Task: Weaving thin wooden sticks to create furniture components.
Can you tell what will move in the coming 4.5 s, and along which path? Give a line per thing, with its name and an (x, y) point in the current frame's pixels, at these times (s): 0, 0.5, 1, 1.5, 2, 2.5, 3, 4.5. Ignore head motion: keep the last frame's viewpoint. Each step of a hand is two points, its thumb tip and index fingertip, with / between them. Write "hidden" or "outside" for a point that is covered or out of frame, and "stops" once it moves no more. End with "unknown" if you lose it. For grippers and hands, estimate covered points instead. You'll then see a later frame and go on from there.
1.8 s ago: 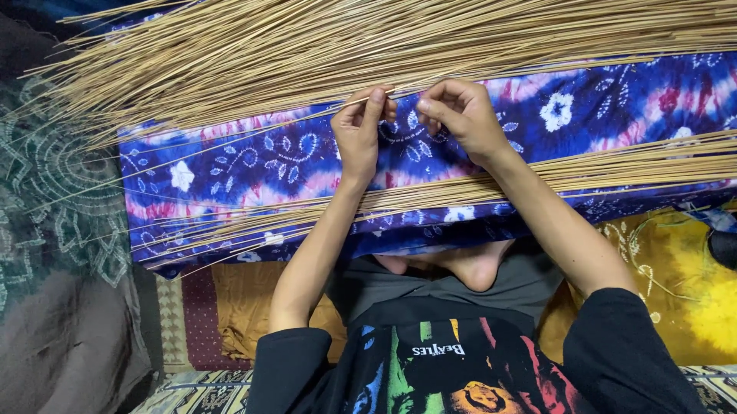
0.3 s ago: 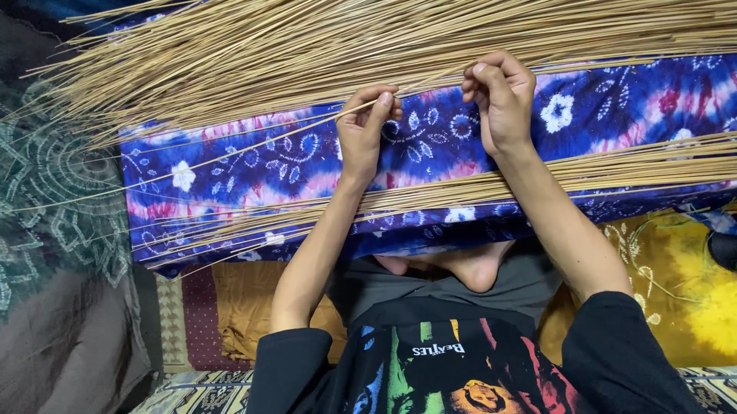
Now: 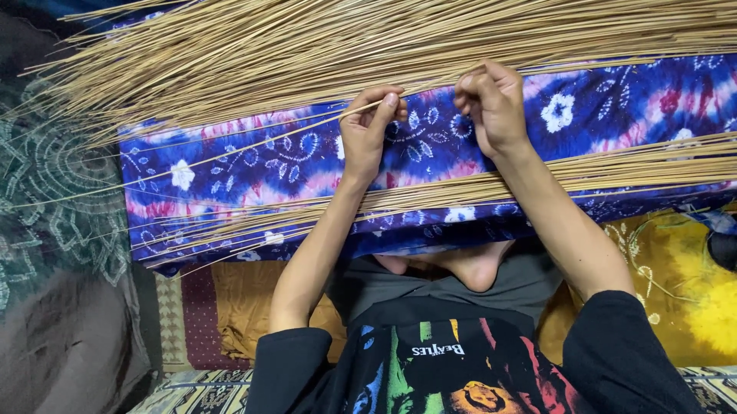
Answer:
thin wooden stick: (340, 115) (341, 113) (340, 113) (339, 110) (342, 104) (346, 95) (376, 79) hidden
left hand: (395, 100)/(399, 89) (389, 97)/(394, 88) (392, 95)/(398, 88) (389, 96)/(397, 87) (375, 91)/(388, 82) (365, 86)/(378, 79) (335, 78)/(346, 78) (419, 194)/(422, 181)
right hand: (464, 82)/(467, 88) (477, 68)/(460, 83) (447, 92)/(442, 118) (470, 64)/(462, 63) (485, 57)/(484, 52) (514, 52)/(515, 44) (532, 74)/(531, 66) (504, 202)/(518, 163)

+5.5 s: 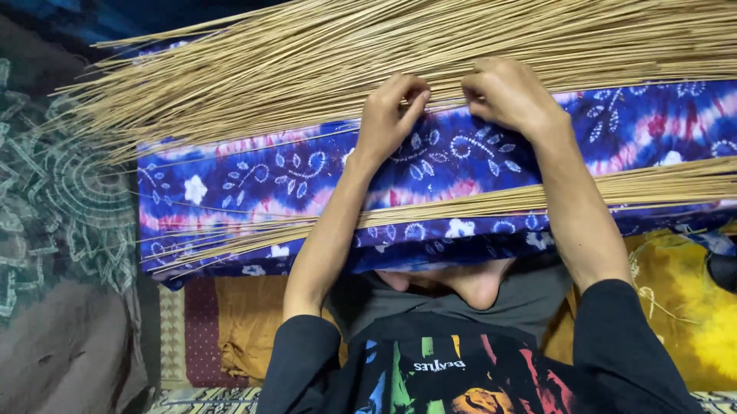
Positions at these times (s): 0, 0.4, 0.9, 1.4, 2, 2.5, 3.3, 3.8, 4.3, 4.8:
thin wooden stick: hidden (373, 82) (343, 74) (347, 84) (346, 93) (356, 91) (355, 101) stops
left hand: (426, 96)/(427, 90) (430, 84)/(425, 58) (290, 74)/(317, 76) (372, 76)/(380, 78) (388, 86)/(393, 73) (392, 79)/(402, 79) (406, 90)/(411, 79) (402, 87)/(408, 78) (406, 91)/(410, 77) (411, 85)/(416, 73)
right hand: (477, 112)/(478, 101) (453, 56)/(452, 61) (484, 42)/(490, 40) (446, 67)/(449, 61) (451, 72)/(451, 60) (465, 62)/(460, 60) (464, 70)/(462, 66) (461, 68)/(457, 63) (467, 64)/(462, 68) (467, 67)/(469, 75)

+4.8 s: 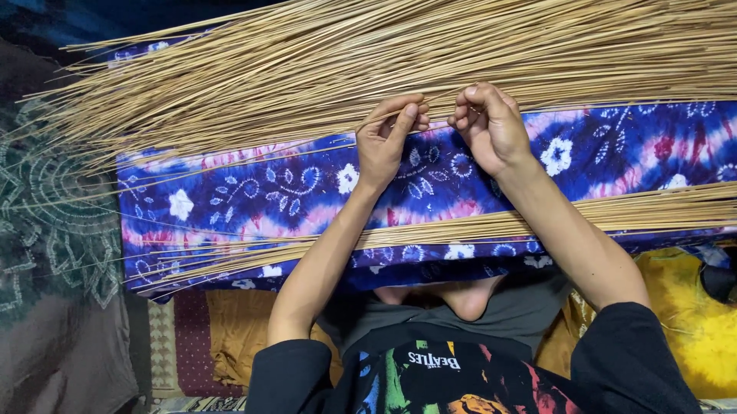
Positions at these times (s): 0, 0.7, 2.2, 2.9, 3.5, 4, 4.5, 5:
right hand: (468, 89)/(470, 97) (425, 130)/(422, 110) (460, 89)/(465, 74) (444, 101)/(449, 103) (438, 106)/(442, 106) (420, 150)/(430, 149) (457, 99)/(451, 87) (444, 107)/(442, 91)

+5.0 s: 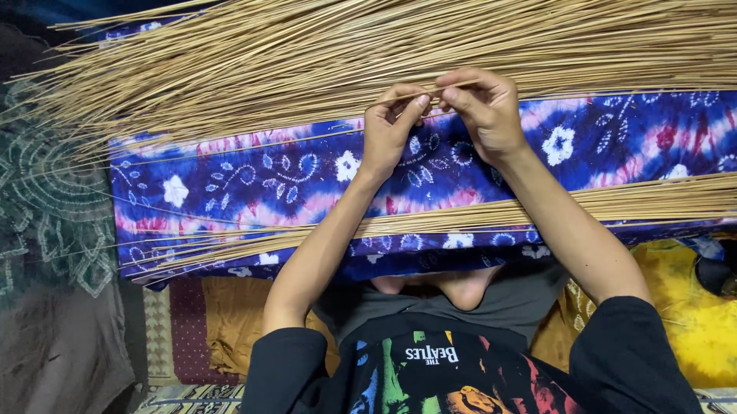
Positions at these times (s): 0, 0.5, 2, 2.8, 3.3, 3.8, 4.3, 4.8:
thin wooden stick: (360, 107) (368, 86) (370, 93) (371, 80) (364, 100) (365, 93) (360, 99) (361, 101)
left hand: (424, 103)/(426, 94) (459, 134)/(458, 134) (435, 111)/(436, 106) (409, 99)/(396, 55) (393, 87)/(404, 85) (372, 83)/(390, 90) (359, 87)/(386, 96) (367, 89)/(393, 99)
right hand: (445, 97)/(444, 80) (491, 61)/(491, 52) (483, 69)/(485, 59) (513, 57)/(517, 47) (471, 81)/(471, 69) (482, 74)/(478, 61) (452, 93)/(451, 79) (448, 98)/(447, 84)

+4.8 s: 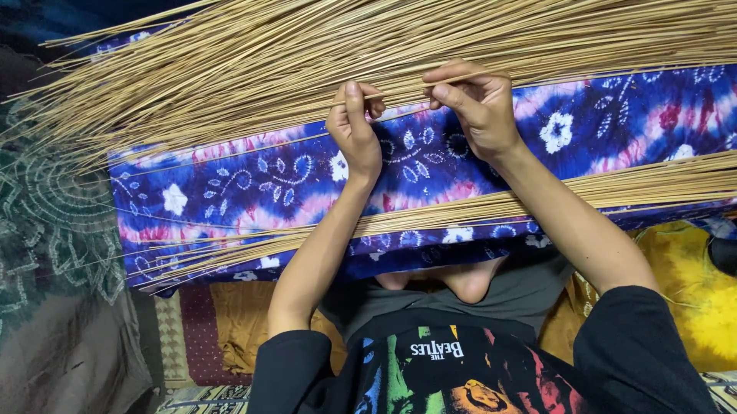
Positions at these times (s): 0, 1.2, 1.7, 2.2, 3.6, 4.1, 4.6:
thin wooden stick: (346, 101) (337, 102) (338, 87) (336, 117) (334, 106) stops
left hand: (351, 89)/(379, 97) (393, 94)/(404, 92) (345, 90)/(354, 100) (397, 97)/(405, 90) (415, 101)/(412, 88) stops
right hand: (434, 93)/(432, 78) (464, 70)/(462, 59) (488, 54)/(485, 47) (466, 69)/(461, 57) (435, 90)/(438, 79) (430, 94)/(429, 80) (430, 96)/(429, 81)

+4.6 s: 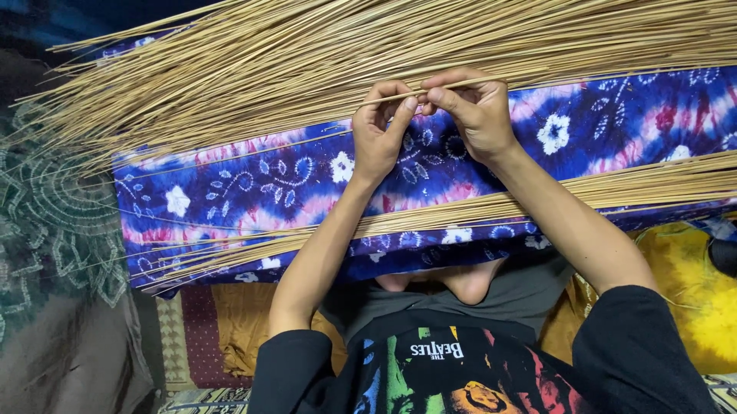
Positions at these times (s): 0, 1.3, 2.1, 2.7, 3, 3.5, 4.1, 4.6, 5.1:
thin wooden stick: (336, 109) (332, 108) (334, 107) (334, 109) (333, 110) (333, 112) (333, 113) (336, 108) (341, 129)
left hand: (415, 104)/(410, 94) (400, 101)/(400, 97) (388, 92)/(397, 89) (403, 99)/(401, 91) (407, 100)/(402, 88) (407, 103)/(404, 86) (405, 101)/(404, 92) (392, 96)/(395, 89) (413, 105)/(415, 93)
right hand: (430, 98)/(429, 84) (436, 90)/(436, 79) (433, 91)/(432, 76) (436, 92)/(434, 80) (432, 94)/(429, 82) (435, 91)/(433, 78) (435, 91)/(434, 78) (452, 79)/(452, 68) (444, 87)/(447, 78)

